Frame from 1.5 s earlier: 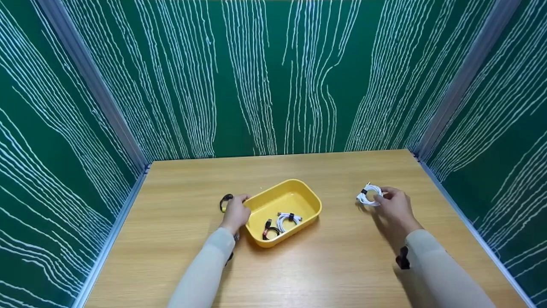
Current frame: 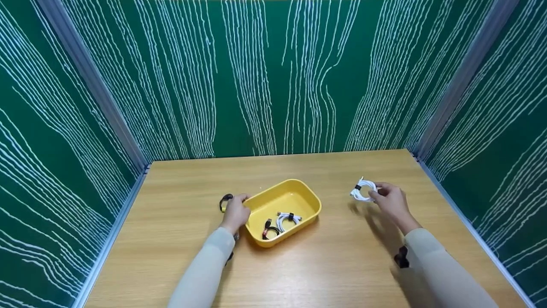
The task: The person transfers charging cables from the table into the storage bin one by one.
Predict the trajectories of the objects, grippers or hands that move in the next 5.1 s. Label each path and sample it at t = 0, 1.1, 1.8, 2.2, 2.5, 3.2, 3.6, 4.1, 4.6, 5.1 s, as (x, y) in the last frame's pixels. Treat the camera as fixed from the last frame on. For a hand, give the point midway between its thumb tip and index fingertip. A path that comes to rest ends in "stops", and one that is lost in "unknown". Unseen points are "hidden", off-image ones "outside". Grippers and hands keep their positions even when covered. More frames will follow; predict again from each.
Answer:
white coiled cable with black strap: (364, 191) (357, 191) (353, 191) (349, 192) (348, 191) (343, 192) (341, 192) (338, 192) (334, 193) (331, 193)
right hand: (381, 187) (374, 187) (370, 187) (367, 187) (365, 187) (361, 188) (358, 188) (355, 187) (351, 187) (347, 187)

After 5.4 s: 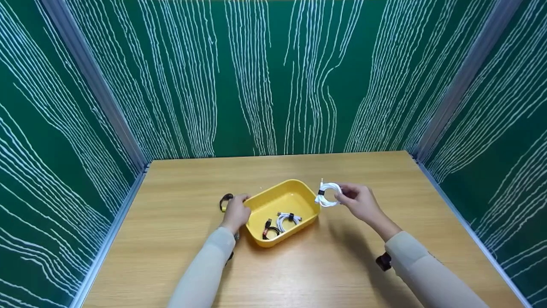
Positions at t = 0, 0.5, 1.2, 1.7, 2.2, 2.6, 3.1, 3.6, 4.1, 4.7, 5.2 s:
white coiled cable with black strap: (328, 194) (324, 195) (319, 197) (314, 197) (309, 199) (305, 200) (300, 201) (296, 202) (291, 202) (285, 202) (279, 204)
right hand: (345, 189) (340, 190) (335, 191) (330, 191) (325, 193) (320, 194) (317, 195) (312, 196) (306, 195) (300, 196) (294, 198)

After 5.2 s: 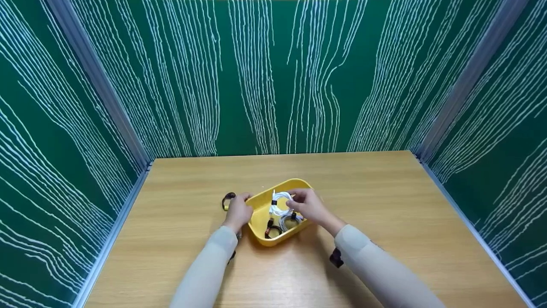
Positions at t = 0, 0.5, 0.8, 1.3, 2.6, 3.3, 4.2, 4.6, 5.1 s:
white coiled cable with black strap: (281, 204) (278, 205) (276, 207) (272, 209) (265, 215) stops
right hand: (296, 198) (293, 200) (291, 200) (286, 203) (278, 210) stops

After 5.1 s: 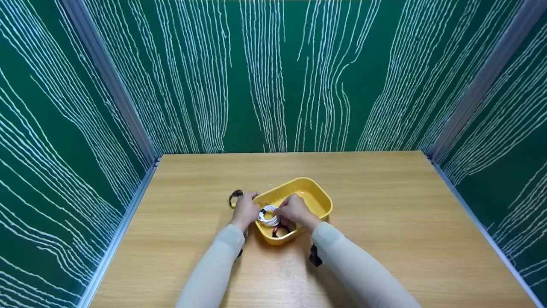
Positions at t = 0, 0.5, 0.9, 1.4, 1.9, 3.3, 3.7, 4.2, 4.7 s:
right hand: (287, 213) (289, 208) (295, 203) (303, 200) (308, 197) (329, 193) (335, 193) stops

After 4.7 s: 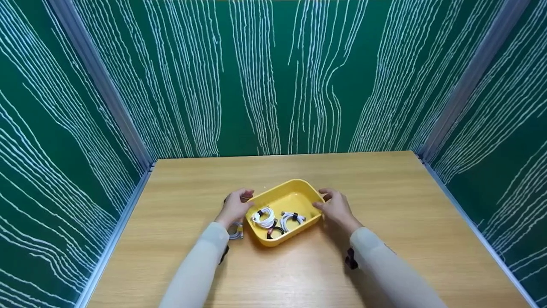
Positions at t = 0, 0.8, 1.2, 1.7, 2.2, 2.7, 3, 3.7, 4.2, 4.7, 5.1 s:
left hand: (264, 195) (254, 193) (250, 195) (248, 205) (247, 213) (244, 218) (243, 220) (242, 224) (242, 225) (242, 221) (238, 218)

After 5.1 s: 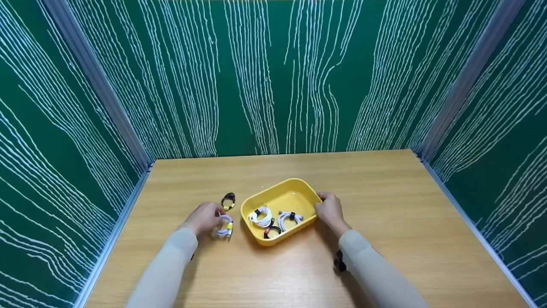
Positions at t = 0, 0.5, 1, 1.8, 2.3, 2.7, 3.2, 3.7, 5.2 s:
lavender coiled cable with yellow strap: (223, 226) (221, 220) (219, 212) (227, 203) (236, 201) (240, 202) (246, 201) (254, 201) (273, 201)
left hand: (235, 218) (233, 211) (231, 204) (240, 196) (249, 195) (253, 195) (258, 195) (266, 194) (284, 193)

